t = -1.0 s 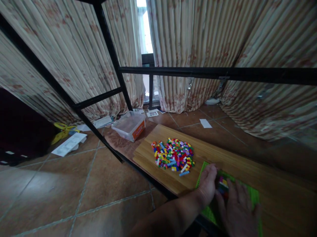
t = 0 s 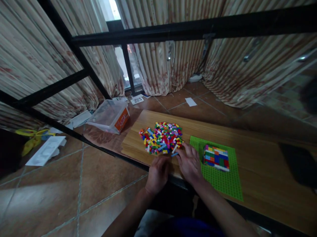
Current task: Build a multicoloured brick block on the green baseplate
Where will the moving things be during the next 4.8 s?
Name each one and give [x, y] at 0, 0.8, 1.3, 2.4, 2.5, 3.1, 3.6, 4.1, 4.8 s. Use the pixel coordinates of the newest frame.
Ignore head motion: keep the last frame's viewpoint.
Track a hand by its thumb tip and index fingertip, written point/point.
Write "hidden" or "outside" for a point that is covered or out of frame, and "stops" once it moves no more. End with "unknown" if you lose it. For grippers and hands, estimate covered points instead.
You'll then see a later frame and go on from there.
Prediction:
long light blue brick: [175, 155] [226, 151] [213, 145] [211, 147] [211, 146] [211, 147] [213, 148] [210, 143] [210, 143]
left hand: [167, 165]/[172, 160] [192, 158]/[195, 152] [208, 141]/[210, 137] [208, 144]/[211, 144] [208, 144]/[211, 145] [209, 143]/[211, 147] [211, 145]/[212, 151] [200, 160]/[200, 152] [167, 157]/[170, 155]
right hand: [179, 156]/[176, 151] [233, 155]/[227, 152] [219, 147]/[213, 147] [217, 148]/[213, 148] [217, 148]/[213, 148] [222, 144]/[216, 145] [219, 147]/[216, 146] [209, 152]/[212, 142] [175, 152]/[174, 145]

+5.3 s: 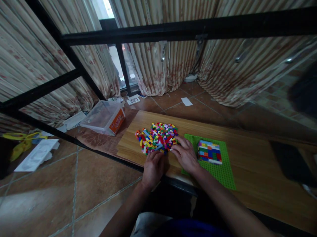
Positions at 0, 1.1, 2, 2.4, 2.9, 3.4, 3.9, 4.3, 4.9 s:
long white brick: hidden [212, 161] [212, 144] [212, 144] [215, 145] stops
left hand: [162, 158]/[166, 155] [204, 159]/[208, 157] [208, 141]/[211, 140] [208, 141]/[212, 141] [212, 139]/[213, 141] [213, 142]/[214, 143] [178, 164]/[182, 161] [160, 163]/[164, 162] [163, 162]/[167, 161]
right hand: [173, 149]/[172, 150] [221, 163]/[214, 161] [217, 144]/[215, 144] [218, 144]/[216, 144] [218, 140]/[214, 143] [218, 143]/[215, 144] [205, 166]/[203, 160] [177, 145]/[172, 143] [169, 140]/[165, 139]

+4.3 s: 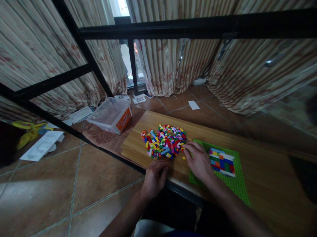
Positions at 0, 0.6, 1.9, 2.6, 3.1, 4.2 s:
long red brick: hidden [173, 144] hidden [221, 153] [218, 154] [217, 153]
left hand: [167, 168]/[171, 168] [170, 168]/[174, 167] [195, 174]/[201, 175] [214, 152]/[218, 153] [213, 152]/[217, 153] [209, 149]/[212, 148]
right hand: [186, 151]/[180, 148] [176, 145]/[172, 142] [202, 179]/[194, 176] [242, 156]/[237, 152] [225, 152]/[222, 150] [229, 152]/[223, 150]

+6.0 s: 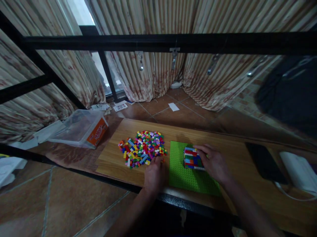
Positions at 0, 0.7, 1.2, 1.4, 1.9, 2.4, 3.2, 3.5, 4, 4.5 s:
small yellow brick: hidden hidden hidden hidden hidden [161, 164] [163, 166] [163, 167] [165, 167] [191, 149]
left hand: [161, 163]/[163, 162] [162, 166]/[164, 163] [163, 166]/[165, 164] [164, 166]/[165, 164] [163, 166]/[165, 164] [162, 166]/[163, 163] [163, 169]/[165, 162] stops
right hand: [198, 149]/[193, 148] [192, 149]/[190, 154] [194, 149]/[191, 150] [191, 147]/[190, 148] [191, 148]/[190, 149] [196, 148]/[191, 147] [164, 167]/[162, 165] [163, 166]/[164, 166] [165, 165]/[162, 168] [193, 149]/[192, 151]

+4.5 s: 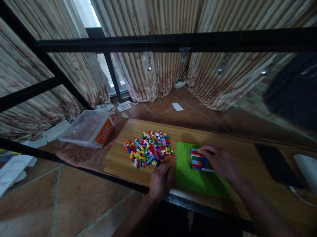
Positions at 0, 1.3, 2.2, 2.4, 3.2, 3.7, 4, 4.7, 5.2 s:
left hand: [171, 170]/[174, 167] [187, 166]/[189, 158] [192, 160]/[197, 153] [191, 159]/[198, 152] [188, 159]/[195, 152] [188, 161]/[195, 152] [188, 162]/[194, 151] [187, 163]/[194, 151] [190, 164]/[193, 150]
right hand: [201, 150]/[199, 153] [201, 148]/[199, 150] [204, 155]/[195, 152] [204, 155]/[196, 152] [201, 157]/[194, 151] [201, 158]/[193, 150] [201, 158]/[194, 151] [207, 152]/[202, 143] [195, 148]/[192, 150]

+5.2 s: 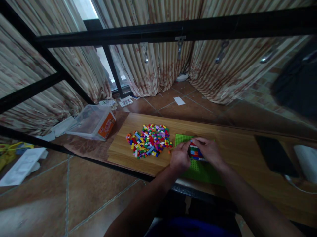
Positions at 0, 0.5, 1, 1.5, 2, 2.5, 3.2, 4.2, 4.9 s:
small orange brick: [170, 152] [170, 152] [169, 152] [195, 143] [194, 143] hidden hidden hidden hidden
left hand: [188, 155]/[191, 142] [182, 163]/[188, 155] [161, 167]/[167, 164] [161, 166]/[167, 163] [161, 167]/[166, 163] [161, 166]/[167, 162] [161, 166]/[167, 162] stops
right hand: [192, 140]/[191, 142] [184, 147]/[181, 146] [172, 152]/[169, 155] [197, 143]/[195, 143] [195, 142]/[195, 144] [197, 141]/[197, 142] [196, 142]/[193, 142] [181, 145]/[178, 145] [170, 147]/[167, 147]

